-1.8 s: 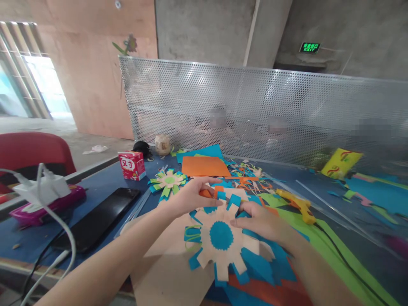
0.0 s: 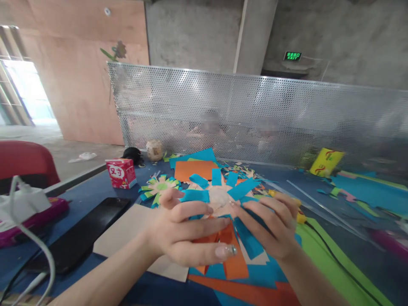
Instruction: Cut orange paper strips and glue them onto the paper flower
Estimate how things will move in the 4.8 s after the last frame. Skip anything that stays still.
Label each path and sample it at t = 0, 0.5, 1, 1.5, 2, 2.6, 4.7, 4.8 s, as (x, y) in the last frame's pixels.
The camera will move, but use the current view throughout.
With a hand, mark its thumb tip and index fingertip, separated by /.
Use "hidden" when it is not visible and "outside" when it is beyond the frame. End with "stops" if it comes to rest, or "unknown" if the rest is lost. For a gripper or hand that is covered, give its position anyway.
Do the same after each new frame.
blue and beige paper flower: (221, 200) (219, 200) (235, 180) (239, 179) (241, 178) (248, 176) (177, 230) (177, 230)
orange paper sheet: (193, 170) (193, 170) (193, 170) (193, 170) (193, 170) (193, 170) (195, 155) (195, 154)
beige paper sheet: (135, 232) (135, 232) (135, 232) (135, 232) (156, 258) (151, 286) (166, 267) (166, 267)
right hand: (245, 212)/(235, 209) (248, 213)/(236, 206) (246, 184)/(245, 182) (248, 184)/(245, 182) (253, 181)/(256, 170) (259, 178)/(268, 162) (206, 241)/(199, 205) (217, 221)/(211, 199)

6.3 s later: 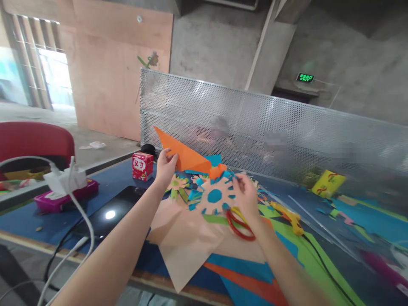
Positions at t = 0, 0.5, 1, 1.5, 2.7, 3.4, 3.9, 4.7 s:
blue and beige paper flower: (215, 196) (211, 202) (225, 188) (199, 211) stops
orange paper sheet: (184, 155) (181, 154) (180, 154) (182, 155) (192, 160) (187, 155) (197, 163) (217, 185)
red and yellow scissors: (238, 223) (238, 223) (238, 223) (238, 223) (238, 223) (244, 201) (236, 188) (265, 182)
left hand: (178, 154)/(174, 149) (176, 155)/(171, 150) (176, 155)/(171, 150) (178, 156)/(171, 151) (189, 160)/(182, 151) (191, 163)/(189, 161) (193, 163)/(195, 159) (190, 163)/(201, 170)
right hand: (234, 178)/(232, 178) (224, 187)/(224, 188) (221, 185)/(220, 187) (229, 211)/(231, 206) unknown

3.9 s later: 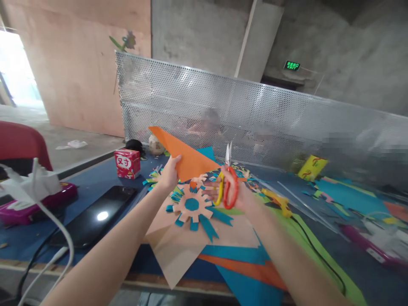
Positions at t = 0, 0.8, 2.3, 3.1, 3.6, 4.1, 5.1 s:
orange paper sheet: (186, 157) (209, 178) (184, 121) (194, 119) stops
red and yellow scissors: (228, 181) (255, 172) hidden hidden (211, 196) stops
left hand: (181, 158)/(184, 153) (179, 157)/(192, 164) (168, 147)/(165, 142) (175, 148)/(172, 144) stops
right hand: (222, 167)/(221, 180) (244, 177)/(249, 173) unknown

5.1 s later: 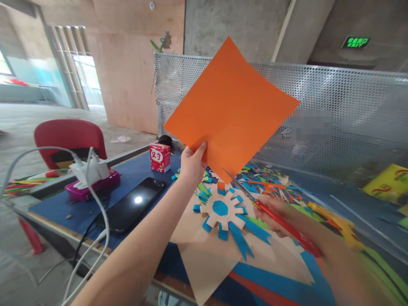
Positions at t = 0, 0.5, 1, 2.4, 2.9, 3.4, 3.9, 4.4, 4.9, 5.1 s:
orange paper sheet: (230, 110) (230, 110) (231, 111) (234, 119) (227, 122) (233, 122) (238, 123) (242, 123) (246, 128) (243, 125)
left hand: (206, 142)/(203, 138) (206, 143)/(204, 137) (207, 143)/(205, 137) (210, 146)/(208, 141) (208, 145)/(206, 141) (212, 147)/(211, 141) (216, 148)/(214, 143) (219, 149)/(217, 144) stops

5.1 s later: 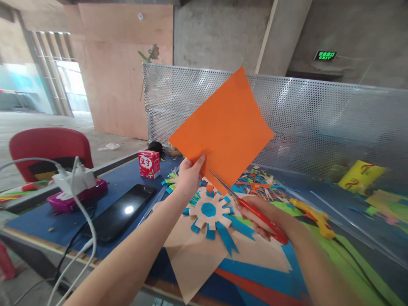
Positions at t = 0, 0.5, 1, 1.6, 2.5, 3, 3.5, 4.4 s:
orange paper sheet: (224, 132) (228, 135) (230, 136) (217, 140) (210, 164) (211, 164) stops
left hand: (206, 155)/(204, 151) (209, 157)/(207, 153) (210, 157)/(209, 152) (194, 151)/(191, 145) (200, 152)/(199, 148) (203, 154)/(202, 150) stops

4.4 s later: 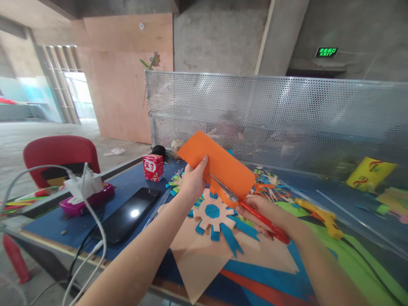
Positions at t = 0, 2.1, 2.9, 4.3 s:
orange paper sheet: (217, 166) (217, 171) (222, 181) (226, 170)
left hand: (208, 156)/(205, 152) (200, 156)/(211, 156) (215, 161)/(218, 162) (216, 161)/(222, 159)

